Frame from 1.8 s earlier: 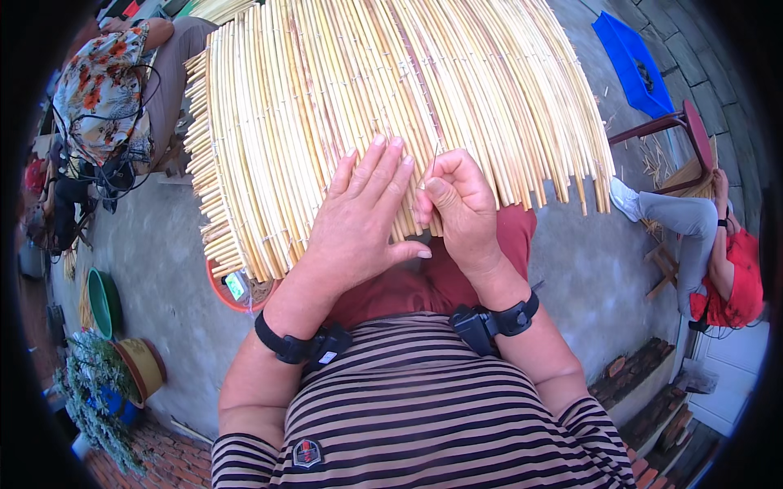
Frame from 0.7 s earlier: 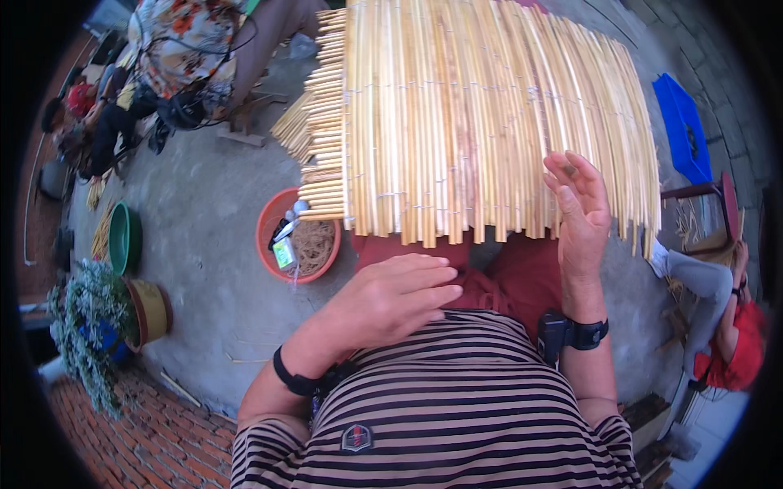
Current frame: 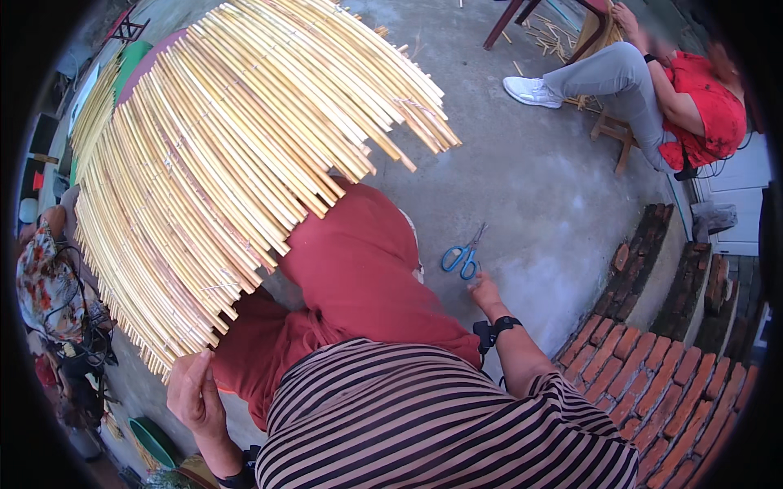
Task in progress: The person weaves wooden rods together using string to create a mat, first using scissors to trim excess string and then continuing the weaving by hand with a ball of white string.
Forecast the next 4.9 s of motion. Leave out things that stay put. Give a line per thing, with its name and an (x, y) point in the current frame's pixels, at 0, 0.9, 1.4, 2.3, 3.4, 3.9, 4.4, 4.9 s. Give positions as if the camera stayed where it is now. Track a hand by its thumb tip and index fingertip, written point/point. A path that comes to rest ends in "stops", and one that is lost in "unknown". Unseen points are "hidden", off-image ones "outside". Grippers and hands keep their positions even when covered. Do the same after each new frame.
blue-handled scissors: (466, 254) (445, 262) (487, 203) (302, 318) (497, 242) hidden hidden hidden
long metal sewing needle: hidden hidden hidden hidden hidden (268, 321) (284, 301) (275, 330)
short piece of white string: hidden hidden hidden hidden hidden (278, 354) (281, 333) (276, 349)
left hand: (212, 362)/(210, 347) (212, 323)/(209, 311) (221, 288)/(222, 266) (190, 286)/(191, 285) (205, 331)/(212, 327) (265, 347)/(263, 321) (234, 349)/(224, 331) (270, 349)/(265, 343)
right hand: (475, 282)/(484, 271) (458, 286)/(469, 258) (513, 212)/(476, 191) (305, 325)/(305, 344) (485, 250)/(495, 256) (339, 299)/(323, 292) (284, 295)/(290, 299) (272, 315)/(276, 313)

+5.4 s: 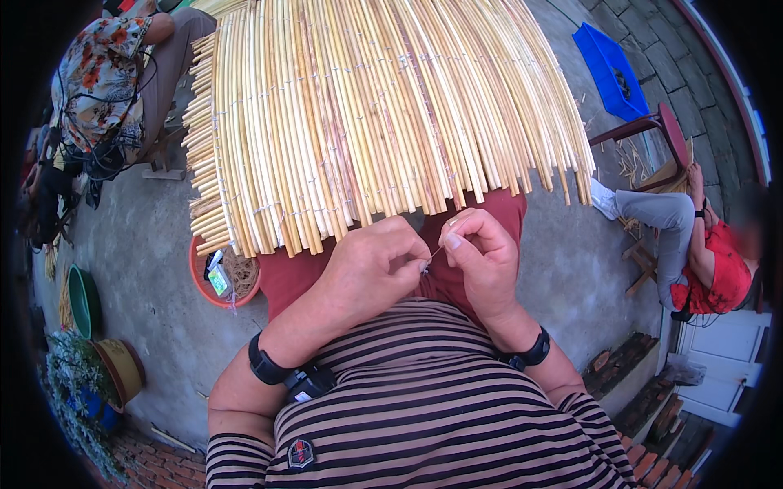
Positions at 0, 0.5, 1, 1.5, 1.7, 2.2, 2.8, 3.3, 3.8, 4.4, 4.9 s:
woven mat of wooden rods: (377, 92) (377, 92) (377, 92) (377, 92) (377, 92) (381, 89) outside hidden (386, 54) (362, 35) (354, 44)
long metal sewing needle: (440, 248) (442, 250) (452, 237) (462, 225) (517, 209) (502, 231) hidden hidden hidden hidden (466, 203)
left hand: (414, 264)/(419, 259) (394, 242)/(396, 237) (417, 269)/(424, 262) (391, 285)/(385, 272) (375, 310)/(392, 253) (343, 212)/(343, 188) (199, 223)/(182, 165) unknown

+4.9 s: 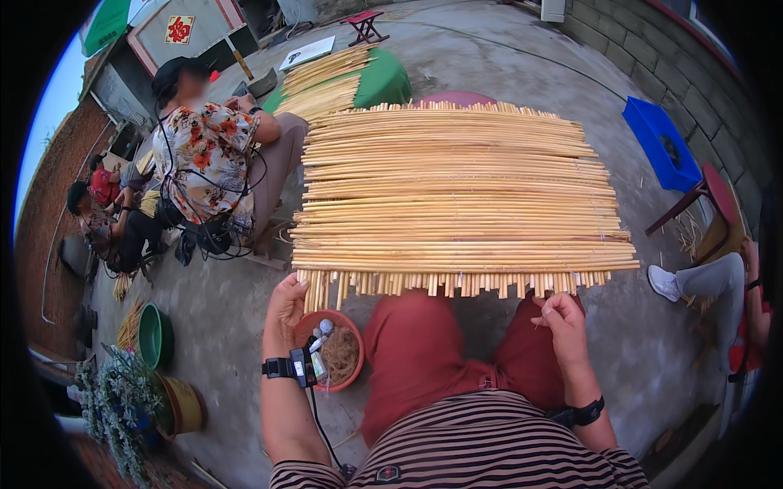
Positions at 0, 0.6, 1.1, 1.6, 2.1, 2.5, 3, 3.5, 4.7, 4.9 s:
woven mat of wooden rods: (455, 193) (472, 225) (483, 213) (477, 213) (458, 201) (468, 203) (458, 198) (458, 208) stops
left hand: (309, 287)/(312, 278) (407, 374)/(419, 376) (333, 268)/(350, 252) (353, 290)/(355, 270) (403, 371)/(416, 375) (383, 197)/(364, 169) (346, 213)/(339, 232) (379, 215)/(362, 181) (489, 208)/(464, 172) (489, 212)/(468, 178)
right hand: (551, 299)/(551, 302) (562, 276)/(560, 275) (562, 276)/(562, 278) (560, 268)/(559, 269) (584, 259)/(583, 260) (516, 291)/(517, 292) (556, 255)/(558, 258) (555, 253)/(556, 253) (512, 203)/(510, 209) (516, 205)/(513, 209)

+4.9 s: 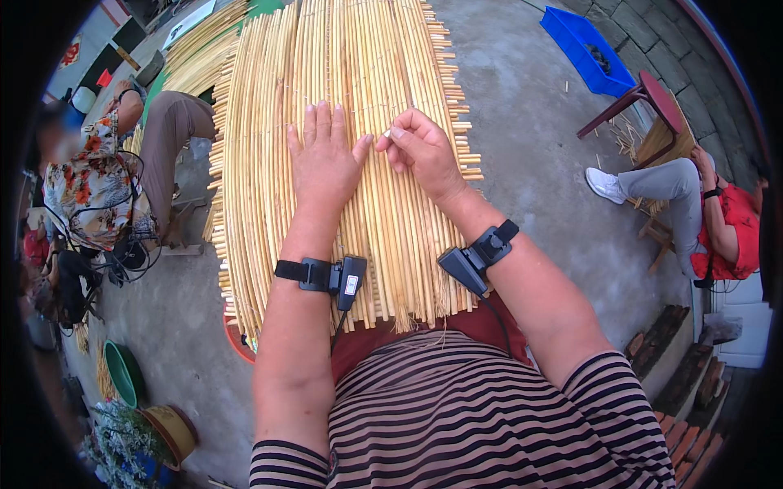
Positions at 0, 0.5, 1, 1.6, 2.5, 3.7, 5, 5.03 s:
left hand: (370, 144)/(339, 111) (449, 279)/(437, 222) (453, 276)/(442, 218) (456, 281)/(437, 223) (416, 279)/(391, 228) unknown
right hand: (396, 130)/(393, 136) (395, 132)/(394, 137) (361, 162)/(367, 165) (367, 118)/(367, 125) (362, 120)/(362, 125) (348, 120)/(349, 125) (362, 116)/(358, 121) (365, 116)/(360, 121)

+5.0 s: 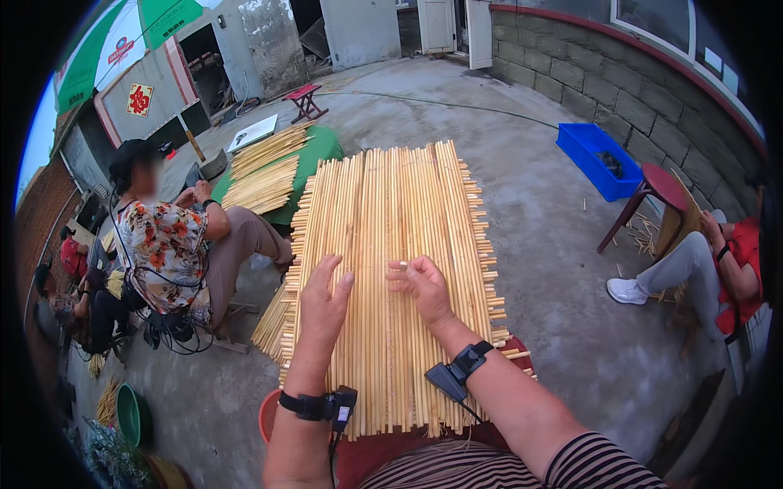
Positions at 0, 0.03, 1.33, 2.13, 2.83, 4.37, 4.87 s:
left hand: (372, 294)/(348, 267) (381, 298)/(356, 269) (420, 336)/(393, 304) (415, 339)/(394, 310) unknown
right hand: (408, 266)/(405, 270) (410, 266)/(407, 270) (467, 390)/(469, 390) (474, 388)/(474, 389) (467, 379)/(466, 381) (463, 382)/(462, 383) (463, 382)/(461, 384)

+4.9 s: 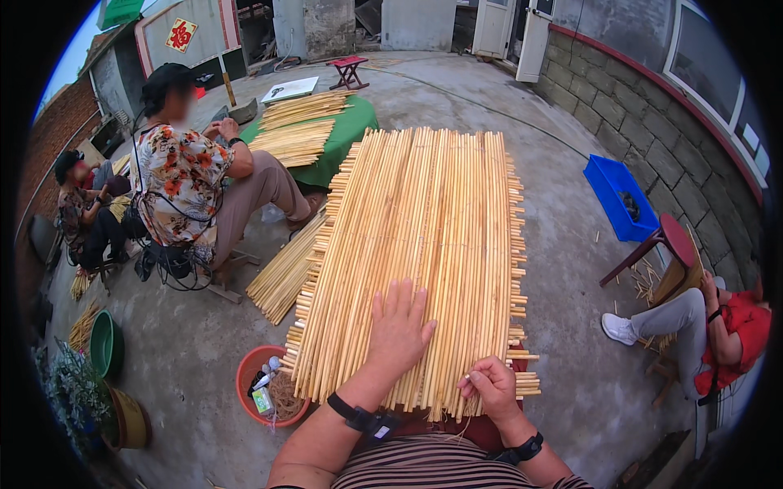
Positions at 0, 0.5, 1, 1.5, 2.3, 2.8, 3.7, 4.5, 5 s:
right hand: (473, 372)/(470, 374) (473, 373)/(471, 374) (480, 381)/(479, 381) (506, 384)/(504, 384) (503, 383)/(500, 383) (518, 375)/(517, 376) (499, 358)/(496, 359) (486, 375)/(485, 376) (480, 379)/(479, 379)

